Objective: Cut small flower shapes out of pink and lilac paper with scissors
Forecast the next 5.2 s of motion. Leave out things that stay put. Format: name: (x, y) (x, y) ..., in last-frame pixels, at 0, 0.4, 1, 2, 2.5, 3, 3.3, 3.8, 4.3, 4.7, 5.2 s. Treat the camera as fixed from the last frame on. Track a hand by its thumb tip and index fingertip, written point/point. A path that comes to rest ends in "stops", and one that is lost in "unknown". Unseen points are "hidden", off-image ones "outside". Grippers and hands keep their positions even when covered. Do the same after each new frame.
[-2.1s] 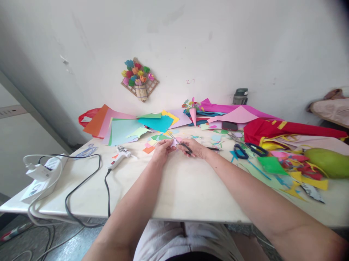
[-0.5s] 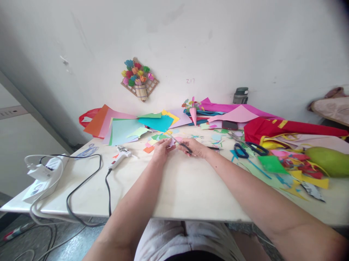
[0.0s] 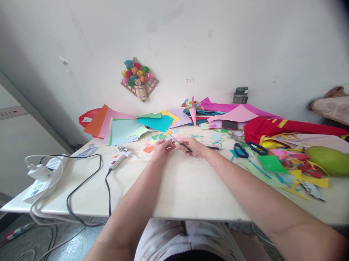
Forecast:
black-handled scissors: (182, 144) (182, 144) (182, 143) (188, 134) (187, 135) (187, 134) (188, 134) (187, 134) stops
lilac paper flower: (172, 141) (171, 140) (170, 140) (178, 140) (177, 141) stops
left hand: (173, 138)/(170, 141) (173, 138)/(169, 141) (174, 138)/(171, 140) (177, 140)/(176, 141) (174, 137)/(174, 142) (178, 142)/(175, 144) (178, 142)/(173, 145) (179, 144)/(175, 145) (178, 142)/(174, 145) stops
right hand: (174, 148)/(180, 149) (175, 149)/(181, 149) (175, 146)/(182, 148) (179, 140)/(183, 134) (181, 141)/(182, 134) (179, 140)/(182, 134) (180, 139)/(183, 134) (182, 141)/(182, 135) (180, 140)/(183, 135) stops

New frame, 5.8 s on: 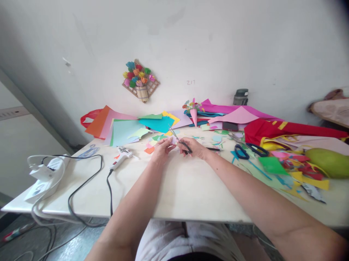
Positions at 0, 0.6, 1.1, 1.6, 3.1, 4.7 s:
black-handled scissors: (181, 143) (185, 139) (198, 136) (201, 137) (205, 137) (205, 137)
lilac paper flower: (174, 141) (174, 142) (174, 142) (177, 140) (181, 143) (189, 150)
left hand: (172, 138)/(170, 140) (172, 138)/(170, 140) (174, 140)/(173, 140) (178, 142)/(175, 136) (177, 139)/(177, 143) unknown
right hand: (175, 147)/(178, 147) (178, 142)/(181, 143) (196, 140)/(199, 137) (201, 140)/(204, 139) (180, 142)/(183, 147) (195, 146)/(192, 143)

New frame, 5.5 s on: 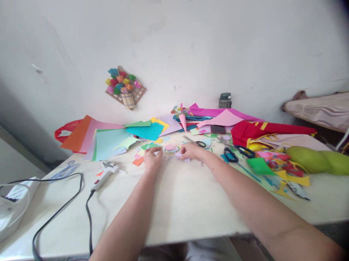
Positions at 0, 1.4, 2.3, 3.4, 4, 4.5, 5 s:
lilac paper flower: (179, 155) (170, 148) (174, 151) hidden (182, 160) stops
left hand: (161, 151)/(162, 149) (168, 148)/(168, 153) (164, 147)/(166, 151) (168, 157)/(163, 149) (170, 157)/(162, 149) (174, 163)/(166, 153) (177, 169)/(168, 154)
right hand: (181, 159)/(181, 156) (173, 150)/(172, 148) (176, 151)/(177, 152) unknown

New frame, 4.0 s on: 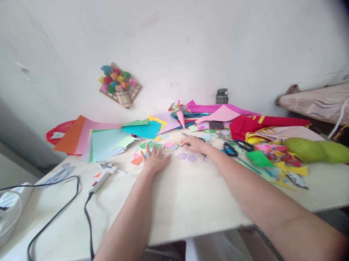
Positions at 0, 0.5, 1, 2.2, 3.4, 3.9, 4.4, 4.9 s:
left hand: (170, 155)/(161, 147) (174, 160)/(165, 151) (177, 166)/(167, 151) (170, 155)/(171, 148) (170, 156)/(166, 146) (162, 144)/(165, 146) (167, 148)/(165, 152) (166, 148)/(163, 146)
right hand: (187, 147)/(179, 148) (181, 149)/(176, 150) (178, 151)/(173, 153) (185, 147)/(183, 150) (171, 147)/(172, 149) (171, 141)/(169, 144) (171, 147)/(170, 149) (171, 149)/(166, 149)

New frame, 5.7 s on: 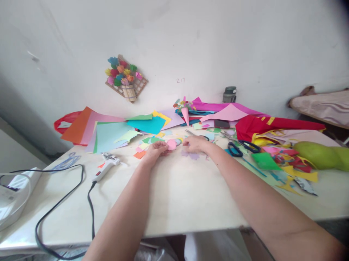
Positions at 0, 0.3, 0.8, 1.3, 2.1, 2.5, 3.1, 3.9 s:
lilac paper flower: (185, 154) (185, 153) (179, 146) (173, 146) stops
right hand: (185, 152)/(183, 147) (187, 155)/(186, 152) (179, 146)/(180, 142) (174, 145)/(172, 140) (174, 142)/(176, 145) (172, 146)/(177, 147) (170, 146)/(178, 147) (173, 147)/(178, 148)

